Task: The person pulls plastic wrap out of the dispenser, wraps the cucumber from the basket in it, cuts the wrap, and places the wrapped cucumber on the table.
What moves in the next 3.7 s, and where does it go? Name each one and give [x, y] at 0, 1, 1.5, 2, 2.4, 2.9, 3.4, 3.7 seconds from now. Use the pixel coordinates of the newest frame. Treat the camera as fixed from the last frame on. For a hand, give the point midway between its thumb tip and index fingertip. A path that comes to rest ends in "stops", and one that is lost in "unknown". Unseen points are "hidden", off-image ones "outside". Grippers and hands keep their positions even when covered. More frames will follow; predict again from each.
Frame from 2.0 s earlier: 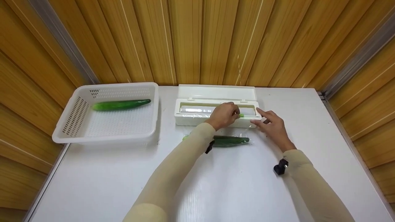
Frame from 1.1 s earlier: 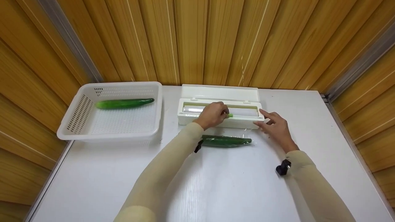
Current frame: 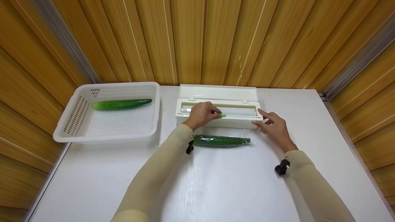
small green slide cutter: [223, 115] [222, 115] [220, 115] [218, 115] [209, 114] [205, 114] [200, 114] [197, 114]
left hand: [225, 117] [224, 117] [222, 117] [219, 117] [211, 117] [207, 117] [202, 117] [199, 117]

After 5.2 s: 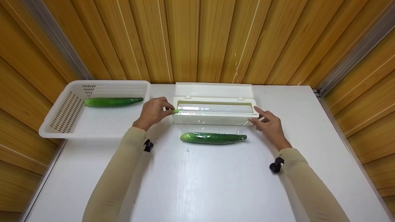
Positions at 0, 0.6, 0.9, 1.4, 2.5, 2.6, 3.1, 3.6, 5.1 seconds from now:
sheet of clear plastic wrap: [215, 129] [215, 129] [215, 129] [216, 128] [216, 129] [216, 130] [217, 132] [216, 134] [216, 138]
left hand: [177, 113] [182, 112] [186, 116] [186, 116] [183, 121] [183, 121] [183, 126] [183, 132] [182, 146]
right hand: [257, 115] [256, 116] [256, 115] [255, 117] [257, 123] [257, 124] [258, 129] [258, 134] [255, 150]

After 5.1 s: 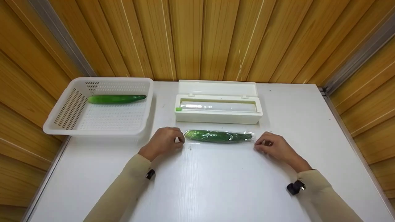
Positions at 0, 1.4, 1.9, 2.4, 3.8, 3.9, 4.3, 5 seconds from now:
left hand: [184, 145] [188, 139] [195, 134] [195, 135] [193, 139] [192, 140] [190, 141] [189, 142]
right hand: [259, 149] [257, 143] [251, 136] [250, 140] [253, 140] [253, 140] [254, 140] [252, 135]

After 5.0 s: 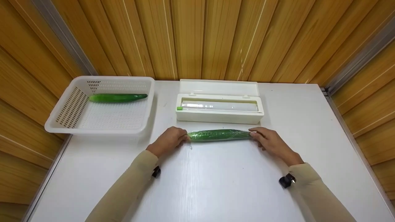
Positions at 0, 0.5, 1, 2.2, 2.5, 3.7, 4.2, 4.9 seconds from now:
left hand: [190, 142] [196, 135] [192, 135] [191, 138] [191, 139] [192, 134] [192, 137] [191, 138]

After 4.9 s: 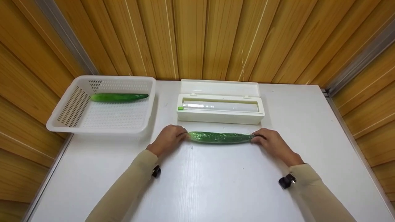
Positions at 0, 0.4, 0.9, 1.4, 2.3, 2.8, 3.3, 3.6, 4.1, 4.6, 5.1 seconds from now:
green cucumber: [220, 138] [220, 136] [221, 138] [223, 137] [229, 139] [238, 138] [250, 137] [257, 137] [263, 135] [271, 135] [279, 135]
sheet of clear plastic wrap: [220, 138] [220, 136] [221, 138] [223, 137] [229, 139] [238, 138] [250, 137] [257, 137] [263, 135] [271, 135] [279, 135]
left hand: [192, 138] [193, 135] [193, 138] [197, 136] [203, 141] [212, 141] [224, 141] [231, 142] [237, 138] [245, 138] [253, 138]
right hand: [255, 140] [254, 140] [254, 137] [256, 141] [263, 139] [272, 138] [283, 136] [290, 135] [296, 135] [303, 134] [313, 134]

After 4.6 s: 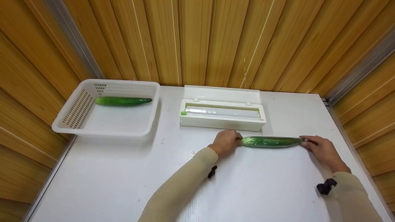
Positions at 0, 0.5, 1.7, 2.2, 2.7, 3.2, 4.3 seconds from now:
green cucumber: [272, 142] [280, 143] [290, 142] [292, 142] [292, 142] [295, 142] [292, 141]
sheet of clear plastic wrap: [272, 142] [280, 143] [290, 142] [292, 142] [292, 142] [295, 142] [292, 141]
left hand: [246, 144] [254, 145] [262, 143] [264, 143] [265, 143] [267, 142] [250, 143]
right hand: [304, 142] [313, 142] [323, 144] [325, 145] [325, 144] [328, 144] [330, 141]

